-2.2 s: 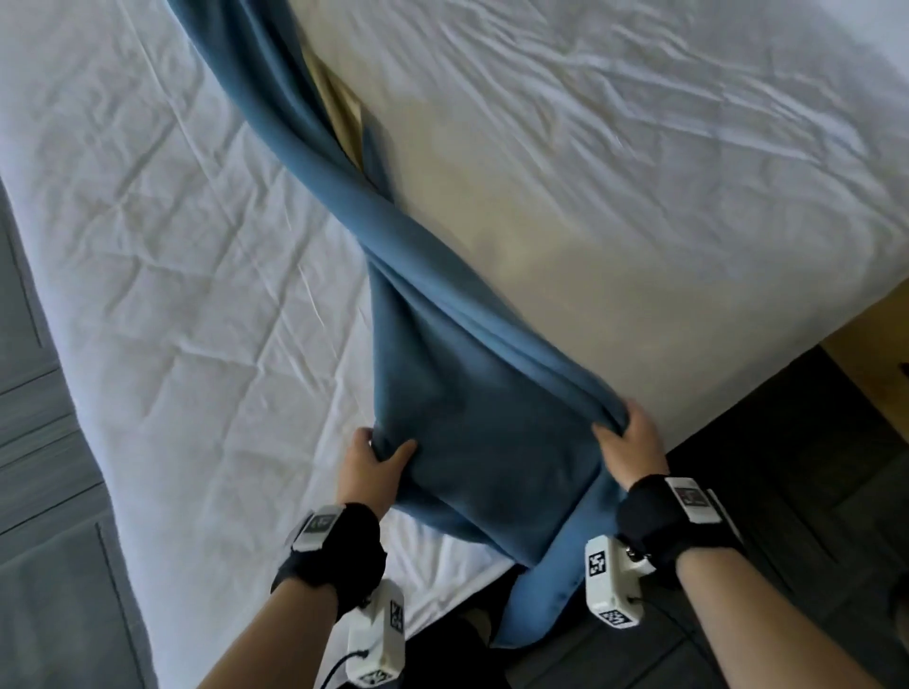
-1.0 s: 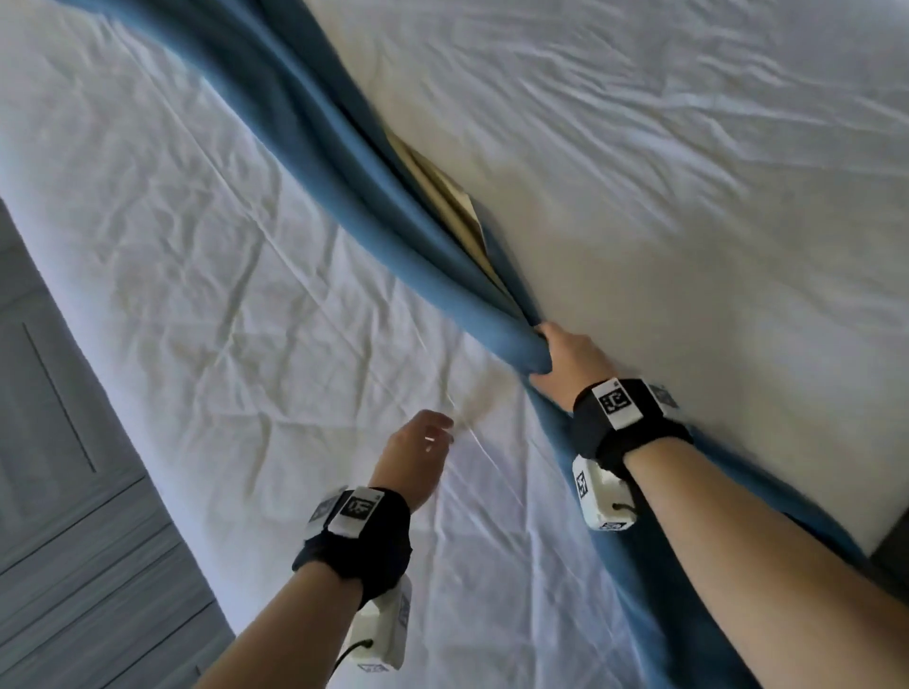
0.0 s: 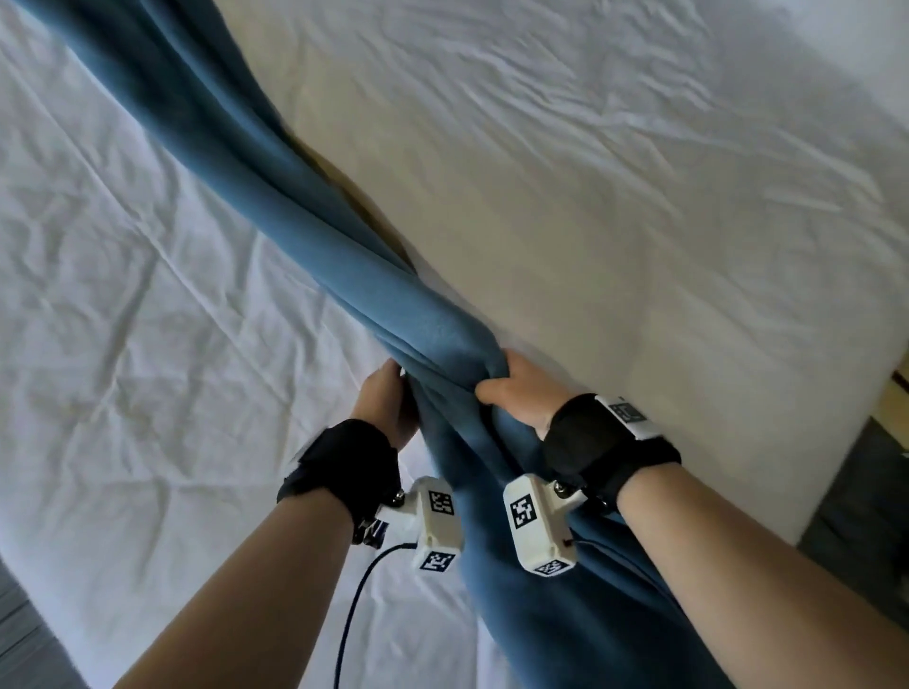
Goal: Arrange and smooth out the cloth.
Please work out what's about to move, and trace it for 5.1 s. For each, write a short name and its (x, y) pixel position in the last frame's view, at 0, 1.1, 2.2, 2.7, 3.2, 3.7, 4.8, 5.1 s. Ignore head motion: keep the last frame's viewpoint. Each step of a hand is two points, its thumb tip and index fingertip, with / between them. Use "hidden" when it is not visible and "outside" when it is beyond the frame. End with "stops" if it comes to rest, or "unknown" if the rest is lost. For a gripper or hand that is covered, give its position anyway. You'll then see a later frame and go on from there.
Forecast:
blue cloth bed runner with yellow underside: (398, 305) (348, 328) (425, 474) (515, 561) (623, 656) (635, 619) (624, 649) (665, 632)
left hand: (415, 357)/(438, 357) (229, 480)/(222, 493) outside outside outside outside outside outside
right hand: (472, 394)/(463, 382) (571, 312)/(583, 307) (607, 565)/(651, 561) (693, 655)/(686, 627) (752, 685)/(746, 679) outside/(750, 660) (746, 544)/(770, 551) (842, 460)/(848, 450)

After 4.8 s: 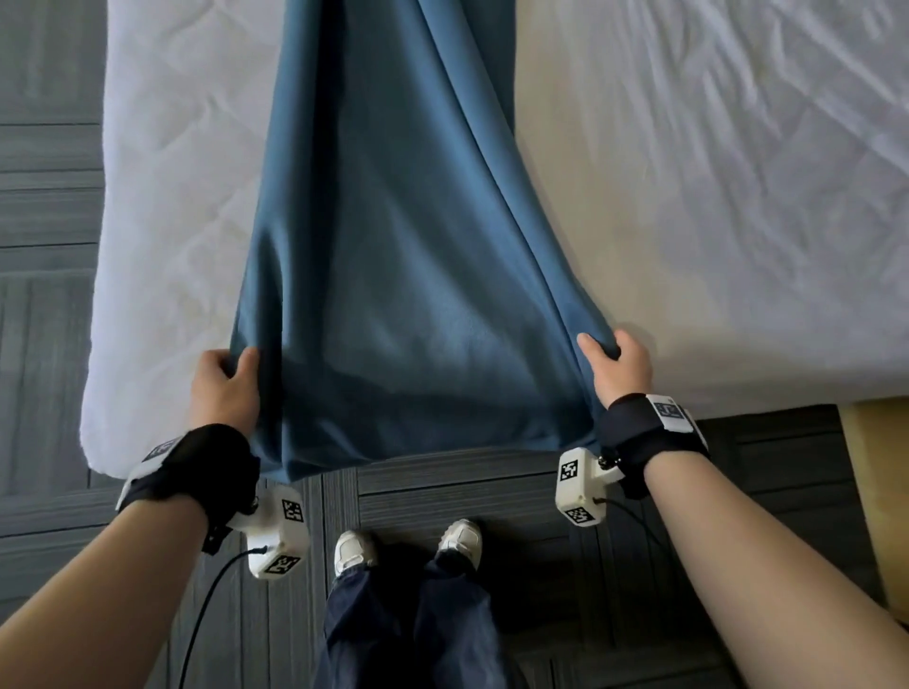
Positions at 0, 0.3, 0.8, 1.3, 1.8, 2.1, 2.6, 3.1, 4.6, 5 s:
blue cloth bed runner with yellow underside: (405, 241) (433, 224) (437, 231) (428, 235) (429, 213) (421, 189) (414, 158) (421, 132) (426, 60) (418, 80)
left hand: (253, 345)/(247, 356) (201, 373)/(200, 379) (219, 357)/(216, 367) (200, 364)/(200, 380) (224, 347)/(216, 355) (246, 218)/(231, 229) (228, 182)/(217, 196) (250, 93)/(235, 111) (279, 32)/outside (370, 144)/(371, 90)
right hand: (580, 335)/(596, 350) (721, 313)/(738, 320) (703, 337)/(716, 346) (685, 350)/(693, 369) (662, 301)/(666, 329) (632, 225)/(630, 253) (666, 191)/(668, 208) (583, 99)/(583, 115) (616, 40)/(628, 46) (635, 179)/(652, 184)

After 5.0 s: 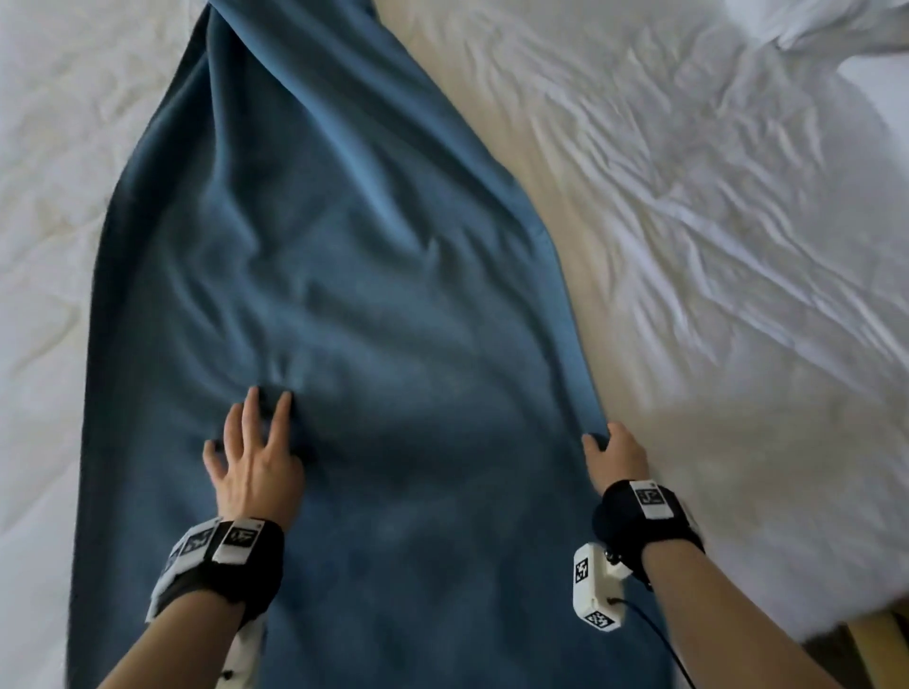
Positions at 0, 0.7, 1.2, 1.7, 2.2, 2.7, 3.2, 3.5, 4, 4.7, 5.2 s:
blue cloth bed runner with yellow underside: (341, 341) (353, 469) (370, 474) (338, 490) (347, 426) (360, 328) (337, 303) (357, 302) (362, 267) (332, 226) (346, 197)
left hand: (287, 463)/(284, 397) outside/(353, 624) outside outside (47, 620)/(58, 602) (103, 384)/(137, 357) (59, 286)/(85, 285) (99, 239)/(121, 234) (145, 156)/(139, 168) (140, 91)/(133, 96) (129, 25)/(126, 36)
right hand: (586, 436)/(604, 430) (637, 674)/(647, 667) outside/(590, 687) outside (260, 655)/(277, 592) (228, 522)/(256, 462) (74, 393)/(106, 349) (237, 424)/(285, 398) (277, 321)/(326, 314) (219, 223)/(261, 218) (227, 116)/(263, 111)

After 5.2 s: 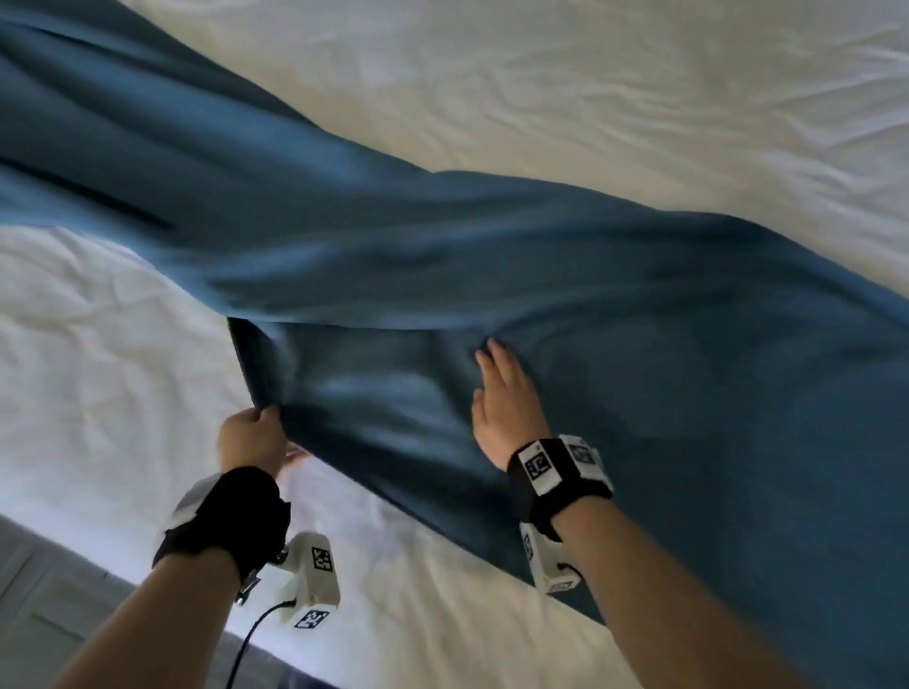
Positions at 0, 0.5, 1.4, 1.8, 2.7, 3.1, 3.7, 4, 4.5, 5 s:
blue cloth bed runner with yellow underside: (490, 334) (408, 321) (466, 372) (466, 372) (466, 389) (467, 346) (486, 318) (488, 324) (491, 315) (493, 325)
left hand: (273, 412)/(291, 425) (221, 336)/(218, 345) (358, 220)/(357, 225) (450, 191)/(454, 145) (420, 207)/(418, 209) (440, 157)/(426, 161) (453, 116)/(466, 79) (460, 125)/(467, 86) (453, 68)/(453, 73) (464, 137)/(471, 91)
right hand: (481, 389)/(481, 350) (433, 342)/(457, 305) (534, 257)/(523, 236) (598, 222)/(611, 182) (602, 241)/(602, 237) (630, 167)/(632, 174) (596, 168)/(613, 143) (578, 198)/(595, 163) (632, 172)/(637, 165) (605, 197)/(619, 168)

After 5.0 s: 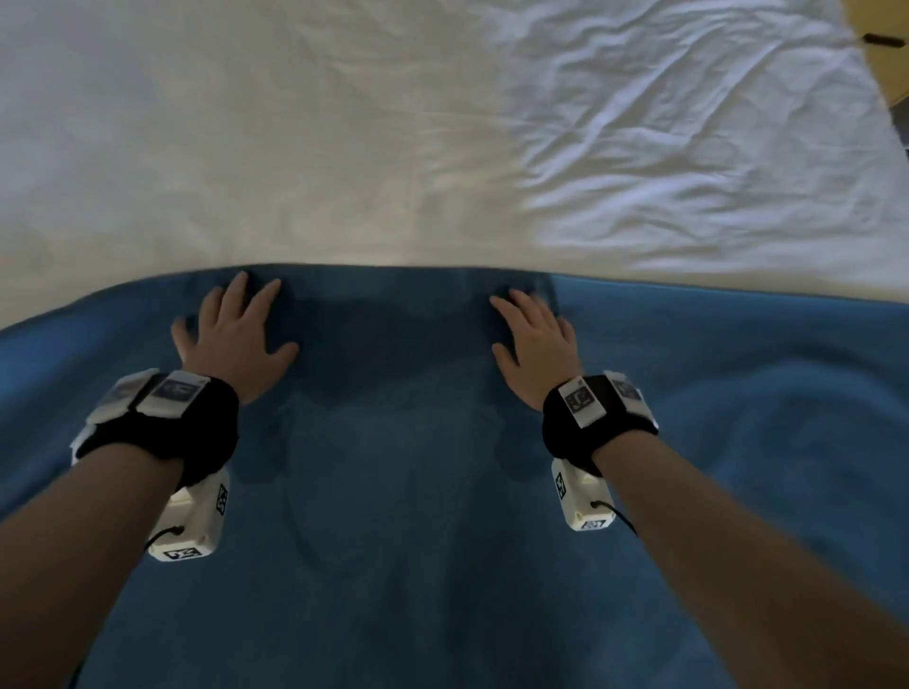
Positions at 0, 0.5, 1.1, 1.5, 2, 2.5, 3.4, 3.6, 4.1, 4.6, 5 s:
blue cloth bed runner with yellow underside: (433, 476) (434, 510) (348, 495) (268, 522) (259, 526) (188, 553) (138, 567) (132, 571) (184, 549) (244, 534) (225, 547)
left hand: (293, 344)/(272, 278) (281, 552)/(269, 489) outside outside outside outside outside outside outside outside outside
right hand: (499, 342)/(498, 295) (515, 483)/(532, 433) outside outside outside outside outside outside outside outside outside

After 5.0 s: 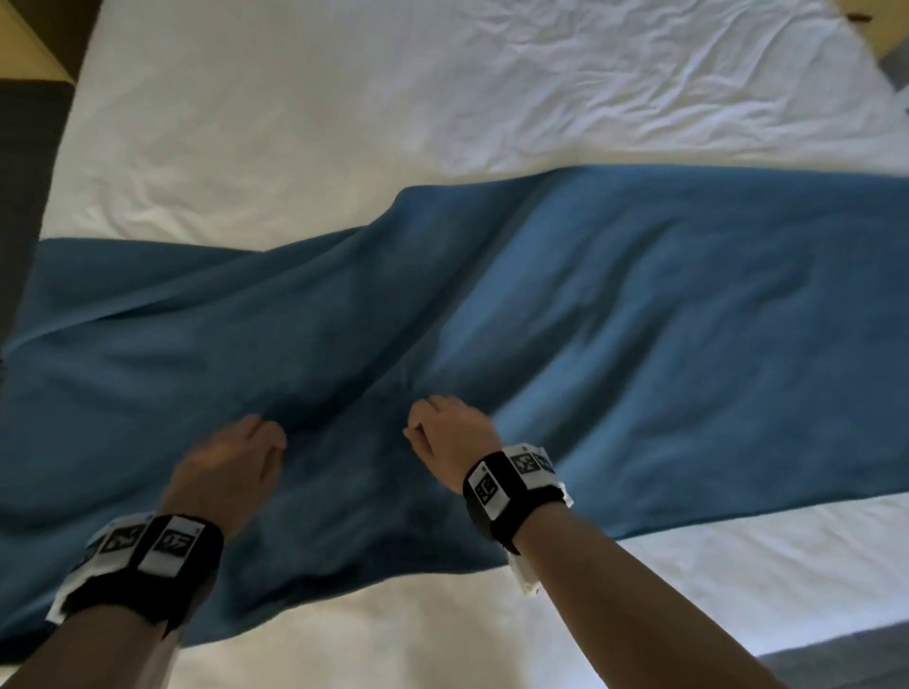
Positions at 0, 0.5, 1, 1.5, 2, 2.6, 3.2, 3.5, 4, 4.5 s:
blue cloth bed runner with yellow underside: (511, 362) (511, 362) (404, 382) (410, 381) (400, 344) (395, 333) (395, 330) (407, 353) stops
left hand: (282, 452)/(277, 461) (227, 309)/(222, 258) (231, 259)/(216, 233) (227, 266)/(214, 258) (188, 214)/(174, 178) (218, 193)/(203, 184) (202, 198)/(197, 165) (230, 240)/(220, 204) (253, 436)/(254, 387) (212, 636)/(230, 543)
right hand: (406, 425)/(416, 424) (388, 279)/(372, 220) (376, 275)/(366, 212) (397, 254)/(406, 247) (387, 215)/(385, 161) (412, 175)/(415, 170) (385, 199)/(389, 159) (357, 242)/(346, 208) (335, 462)/(341, 410) (355, 564)/(341, 487)

